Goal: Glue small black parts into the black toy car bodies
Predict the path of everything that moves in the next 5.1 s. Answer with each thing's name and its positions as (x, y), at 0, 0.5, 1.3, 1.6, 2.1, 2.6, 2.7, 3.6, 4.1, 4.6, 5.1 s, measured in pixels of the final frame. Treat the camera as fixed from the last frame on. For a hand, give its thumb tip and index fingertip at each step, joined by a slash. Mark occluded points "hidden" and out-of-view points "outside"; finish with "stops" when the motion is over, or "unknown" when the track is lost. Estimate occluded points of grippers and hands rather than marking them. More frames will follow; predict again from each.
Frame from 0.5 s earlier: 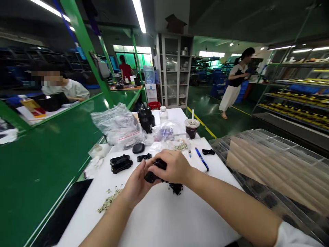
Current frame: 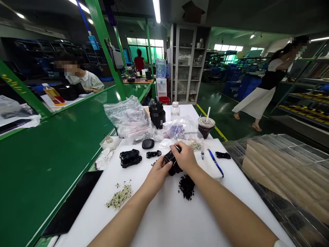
bunch of black toy car bodies: (173, 158) (170, 156) (175, 161) (177, 164) (179, 165) (183, 162) stops
black toy car body: hidden hidden hidden hidden (171, 161) (167, 165) (170, 165) (182, 179) (188, 186) stops
clear glue syringe: (202, 150) (202, 150) (202, 150) (202, 150) (202, 150) (202, 150) (202, 150) (213, 143) (231, 167) (227, 169) (226, 170)
left hand: (174, 160)/(174, 157) (173, 158)/(171, 151) (172, 164)/(171, 155) (172, 162)/(173, 161) (174, 164)/(172, 158) (167, 167)/(168, 159) (169, 170)/(170, 161) (183, 183)/(184, 172) (189, 191)/(191, 179) stops
right hand: (172, 145)/(173, 148) (174, 144)/(171, 144) (180, 157)/(169, 150) (182, 157)/(171, 154) (183, 155)/(174, 157) (200, 149)/(197, 150) (182, 163)/(178, 163) (209, 144)/(205, 139) (244, 152)/(227, 179) (233, 153)/(222, 181) (227, 155)/(222, 181)

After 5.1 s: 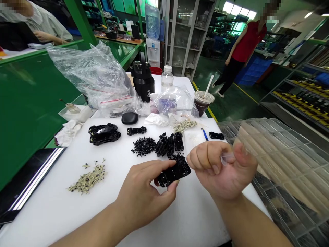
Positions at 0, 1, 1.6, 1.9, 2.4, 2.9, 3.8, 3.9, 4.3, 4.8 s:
black toy car body: (173, 173) (173, 173) (165, 164) (172, 168) (171, 168) (171, 167) (166, 168) (174, 178) (175, 206) (157, 203)
clear glue syringe: (227, 158) (223, 157) (243, 141) (233, 152) (225, 154) (222, 154) (224, 134) (229, 123) (202, 132) (200, 135)
left hand: (173, 179)/(178, 165) (173, 179)/(177, 165) (168, 167)/(167, 154) (173, 174)/(175, 161) (172, 173)/(174, 159) (171, 173)/(174, 159) (168, 172)/(172, 157) (171, 184)/(181, 169) (167, 213)/(174, 206) (143, 215)/(150, 204)
right hand: (240, 138)/(222, 172) (239, 138)/(217, 174) (267, 125)/(227, 152) (252, 132)/(226, 167) (235, 136)/(220, 169) (230, 138)/(218, 169) (235, 125)/(216, 143) (220, 119)/(217, 128) (193, 127)/(196, 123) (170, 172)/(165, 175)

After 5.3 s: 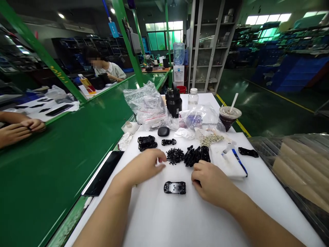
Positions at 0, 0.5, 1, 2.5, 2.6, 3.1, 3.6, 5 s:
left hand: (163, 165)/(165, 163) (147, 164)/(146, 164) (149, 162)/(146, 161) (174, 151)/(175, 153) (174, 150)/(175, 153) (173, 148)/(172, 149) (171, 153)/(171, 156) (161, 188)/(167, 186)
right hand: (197, 179)/(198, 188) (197, 176)/(195, 184) (193, 179)/(192, 186) (181, 199)/(170, 191) (186, 195)/(169, 192) (179, 198)/(170, 190) (178, 199)/(171, 189) (178, 197)/(177, 193)

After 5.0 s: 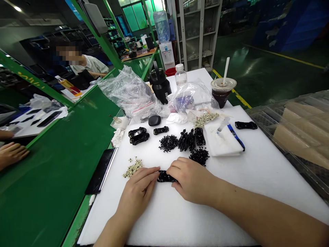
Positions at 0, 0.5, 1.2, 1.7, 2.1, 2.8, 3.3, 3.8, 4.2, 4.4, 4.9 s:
left hand: (155, 177)/(161, 175) (155, 176)/(159, 177) (156, 176)/(159, 177) (156, 175)/(158, 177) (158, 174)/(160, 178) (154, 177)/(159, 175) (155, 184)/(161, 179) (155, 182)/(159, 177) stops
right hand: (173, 183)/(171, 180) (174, 182)/(171, 180) (174, 182)/(171, 178) (174, 182)/(170, 178) (174, 181)/(170, 179) (177, 180)/(171, 180) (176, 180)/(172, 179) (168, 183)/(167, 175) (167, 186)/(164, 174) stops

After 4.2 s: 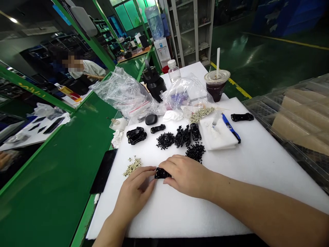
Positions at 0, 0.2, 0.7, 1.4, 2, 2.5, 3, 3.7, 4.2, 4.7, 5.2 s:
black toy car body: (162, 173) (162, 173) (163, 173) (163, 174) (165, 172) (166, 179) (170, 177) (164, 179) (163, 176) (162, 174) (161, 173)
left hand: (153, 179)/(157, 173) (153, 178)/(156, 172) (153, 178)/(157, 175) (152, 179)/(156, 174) (152, 179)/(157, 174) (158, 188)/(159, 179) (163, 188)/(161, 178) (159, 186)/(158, 180) (156, 182)/(154, 174) (155, 179)/(157, 174) (154, 179)/(155, 172)
right hand: (164, 182)/(161, 171) (164, 183)/(161, 171) (165, 182)/(161, 171) (165, 182)/(162, 172) (166, 182)/(162, 172) (173, 184)/(167, 174) (178, 183)/(172, 170) (173, 182)/(164, 176) (174, 181)/(164, 179) (171, 180)/(163, 178) (169, 180)/(161, 175)

